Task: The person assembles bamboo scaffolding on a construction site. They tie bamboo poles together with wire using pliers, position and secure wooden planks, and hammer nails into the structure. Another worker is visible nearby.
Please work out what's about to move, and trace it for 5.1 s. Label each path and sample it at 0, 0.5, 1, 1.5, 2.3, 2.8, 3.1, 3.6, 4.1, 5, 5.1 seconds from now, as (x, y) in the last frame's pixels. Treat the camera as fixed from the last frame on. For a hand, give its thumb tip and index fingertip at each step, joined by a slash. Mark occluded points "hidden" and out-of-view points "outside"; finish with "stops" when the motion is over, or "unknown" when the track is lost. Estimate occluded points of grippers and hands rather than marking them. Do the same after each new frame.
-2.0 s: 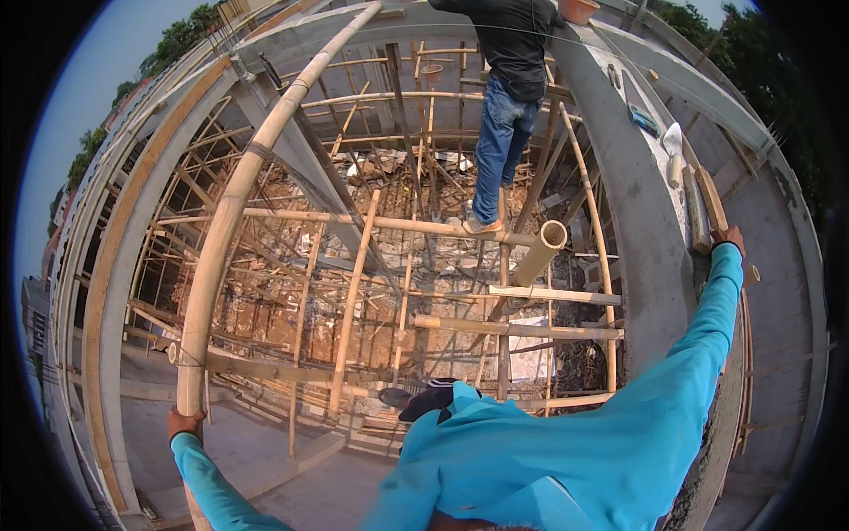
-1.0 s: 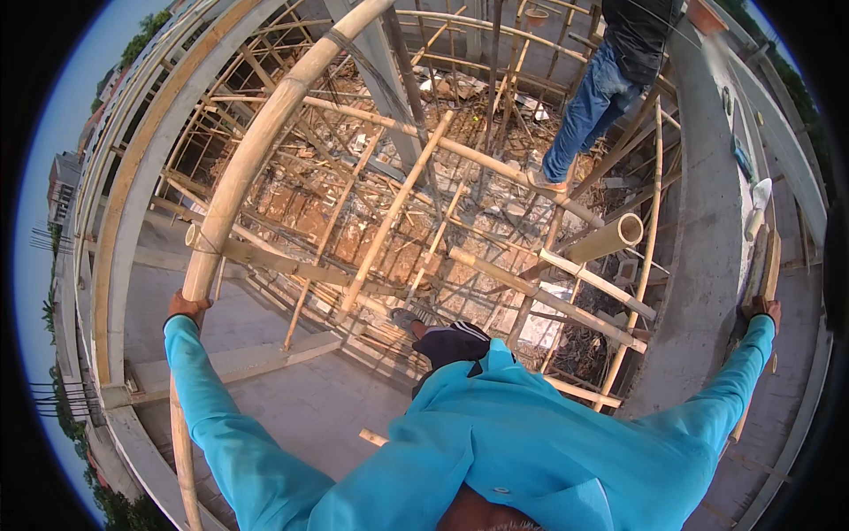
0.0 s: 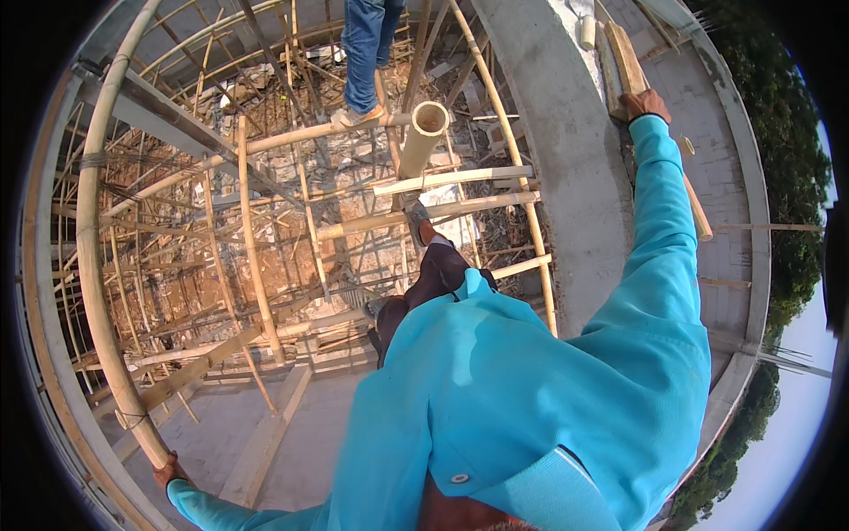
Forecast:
long wooden plank: (627, 64) (625, 67) (647, 80) (454, 25) (233, 277) (253, 221) (259, 215) (245, 225) (248, 238) (290, 272) (287, 271)
left hand: (172, 454)/(162, 455) (163, 417)/(154, 426) (187, 309)/(178, 319) (392, 89)/(376, 75) (254, 275)/(232, 283) (261, 222)/(256, 220) (243, 214)/(245, 210) (267, 219)/(242, 236) (272, 235)/(247, 255) (276, 265)/(276, 271) (276, 265)/(275, 270)
right hand: (626, 95)/(642, 101) (624, 99)/(641, 111) (643, 100)/(659, 108) (485, 93)/(517, 61) (397, 149)/(400, 127) (395, 142)/(397, 121) (395, 136)/(391, 112) (403, 141)/(393, 122) outside outside outside

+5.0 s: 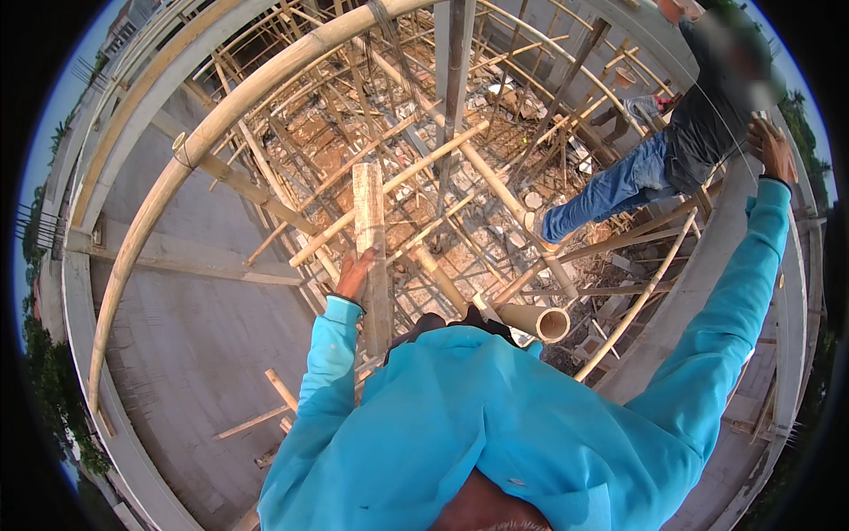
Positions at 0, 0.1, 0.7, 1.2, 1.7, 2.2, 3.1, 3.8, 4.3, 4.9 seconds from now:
long wooden plank: (371, 260) (371, 258) (373, 264) (411, 242) (527, 183) (368, 269) (538, 254) (675, 365) (664, 343) (655, 344)
short cement-stained wooden block: (685, 428) (685, 428) (685, 428) (685, 428) (685, 428) (685, 428) (685, 428) (685, 428) (686, 425) (715, 402)
left hand: (371, 247)/(367, 245) (371, 247)/(368, 243) (378, 258)/(372, 248) (416, 231)/(420, 230) (537, 156)/(538, 163) (364, 248)/(370, 252) (539, 264)/(540, 252) (677, 378)/(689, 357) (676, 359)/(680, 340) (670, 359)/(671, 333)
right hand: (757, 116)/(754, 115) (753, 117)/(753, 117) (723, 109)/(722, 106) (624, 159)/(647, 165) (594, 153)/(595, 148) (574, 156)/(572, 154) (744, 359)/(750, 348) (682, 491)/(685, 489) (671, 427)/(672, 443) (697, 413)/(707, 420)

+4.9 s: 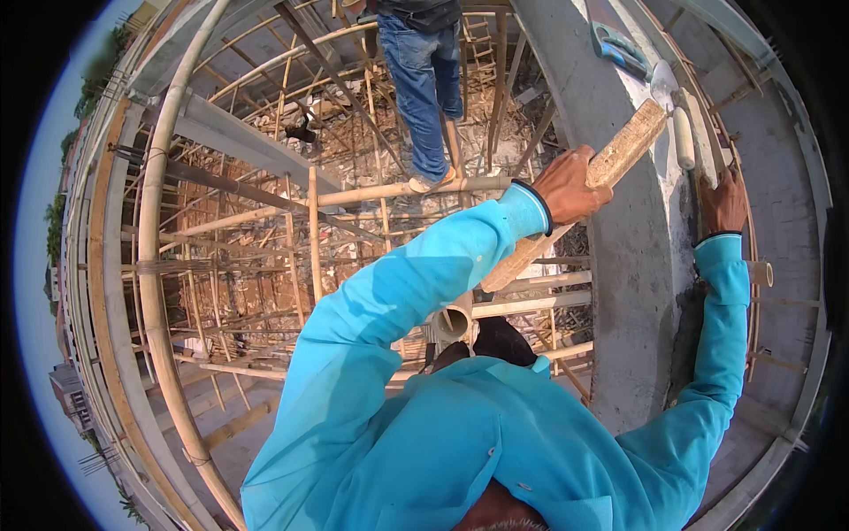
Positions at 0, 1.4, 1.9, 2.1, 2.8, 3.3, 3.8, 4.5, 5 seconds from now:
long wooden plank: (577, 196) (615, 159) (641, 161) (639, 171) (640, 179) (638, 179) (642, 177) (638, 182) (630, 194)
short cement-stained wooden block: (704, 153) (704, 197) (727, 212) stops
hatchet with wooden handle: hidden hidden hidden hidden hidden (720, 354) (806, 292) (777, 239) (756, 242)
long steel nail: hidden hidden (724, 152) (697, 149) (689, 148) (686, 151) (687, 150) (690, 157) (688, 150)
left hand: (605, 195)/(583, 161) (620, 175)/(612, 145) (646, 178)/(633, 154) (651, 187)/(634, 161) (668, 163)/(672, 156) (676, 169)/(670, 155) (674, 169)/(670, 154) (676, 172)/(673, 159) (678, 168)/(678, 157)
right hand: (700, 176)/(716, 168) (710, 160)/(722, 155) (725, 149)/(728, 132) (695, 150)/(712, 121) (689, 155)/(703, 142) (696, 369)/(720, 357) (771, 283)/(792, 265) (753, 216)/(770, 206) (736, 215)/(748, 205)

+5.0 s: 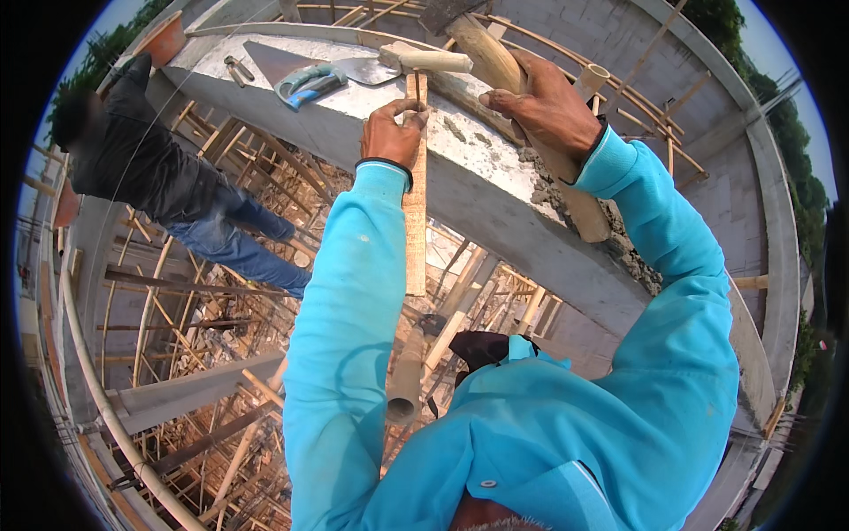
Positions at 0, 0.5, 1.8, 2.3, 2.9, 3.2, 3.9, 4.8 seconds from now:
long wooden plank: (415, 179) (481, 170) (485, 173) (490, 165) (484, 161) (438, 183) (439, 184) (430, 187)
hatchet with wooden handle: (520, 96) (534, 129) (551, 108) (557, 96) (567, 118) (570, 114) (495, 87) (553, 74)
long steel nail: (418, 93) (450, 89) (455, 100) (461, 94) (448, 102) (436, 106) (432, 104) (468, 115)
left hand: (425, 116)/(419, 107) (453, 111)/(443, 90) (454, 112)/(453, 94) (484, 114)/(457, 87) (513, 166)/(448, 163) (465, 179)/(436, 169) (458, 188)/(423, 168) (447, 205)/(399, 156)
right hand: (486, 97)/(493, 71) (511, 147)/(521, 114) (532, 116)/(530, 79) (537, 103)/(540, 69) (547, 129)/(553, 86) (547, 126)/(553, 79) (478, 101)/(482, 63) (519, 92)/(505, 41)

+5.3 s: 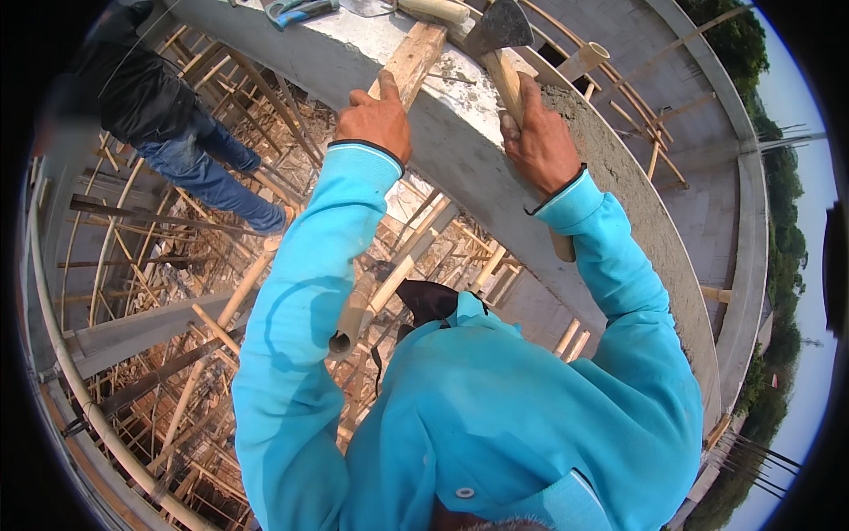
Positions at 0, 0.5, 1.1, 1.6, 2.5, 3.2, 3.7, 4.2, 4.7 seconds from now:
long wooden plank: (385, 106) (400, 130) (399, 128) (404, 126) (401, 120) (381, 131) (216, 341) (340, 506) outside
hatchet with wooden handle: (519, 109) (550, 74) (566, 45) (561, 37) (585, 68) (539, 50) (381, 175) (293, 257) (229, 307)
long steel nail: (451, 78) (438, 51) (435, 45) (436, 48) (429, 54) (380, 50) hidden hidden hidden
left hand: (390, 133)/(376, 75) (414, 141)/(397, 100) (410, 140)/(390, 103) (411, 140)/(396, 107) (416, 141)/(397, 112) (392, 149)/(389, 130) (241, 351)/(212, 346) (330, 497)/(341, 511) (331, 527)/outside
right hand: (502, 124)/(515, 88) (534, 68)/(543, 23) (540, 45)/(543, 8) (538, 35)/outside (524, 26)/outside (511, 55)/(532, 13) (363, 192)/(360, 162) (303, 270)/(278, 253) (255, 305)/(224, 308)

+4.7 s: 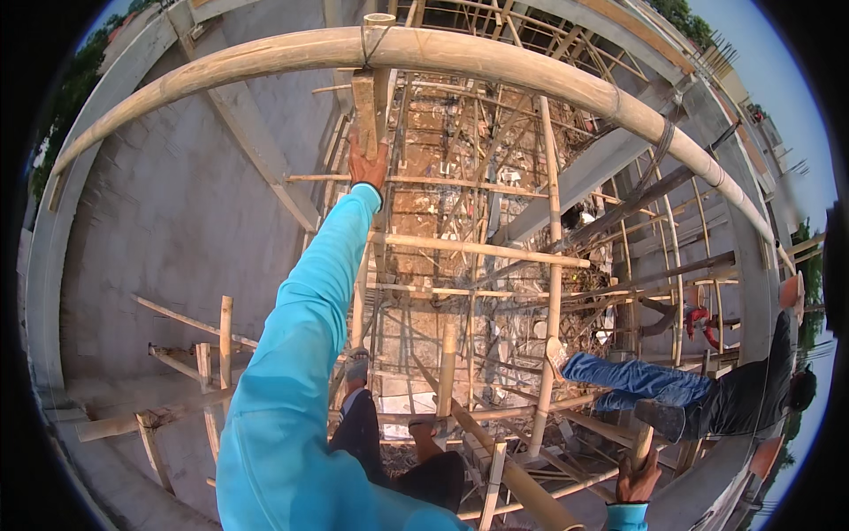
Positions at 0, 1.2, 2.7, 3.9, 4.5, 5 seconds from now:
long wooden plank: (366, 139) (408, 209) (573, 349) (488, 373) (624, 343) (676, 319)
hatchet with wooden handle: (642, 449) (590, 389) outside hidden hidden hidden
metal pincer pliers: (706, 520) (706, 520) (706, 520) (699, 515) (723, 514) (644, 443)
left hand: (385, 143)/(350, 129) (420, 219)/(418, 203) (600, 353)/(592, 331) (506, 375)/(504, 349) (637, 368)/(629, 330) (675, 374)/(687, 297)
right hand: (622, 463)/(645, 443) (581, 405)/(599, 380) outside (689, 515)/(688, 519) (724, 504)/(726, 494) (635, 486)/(631, 452)

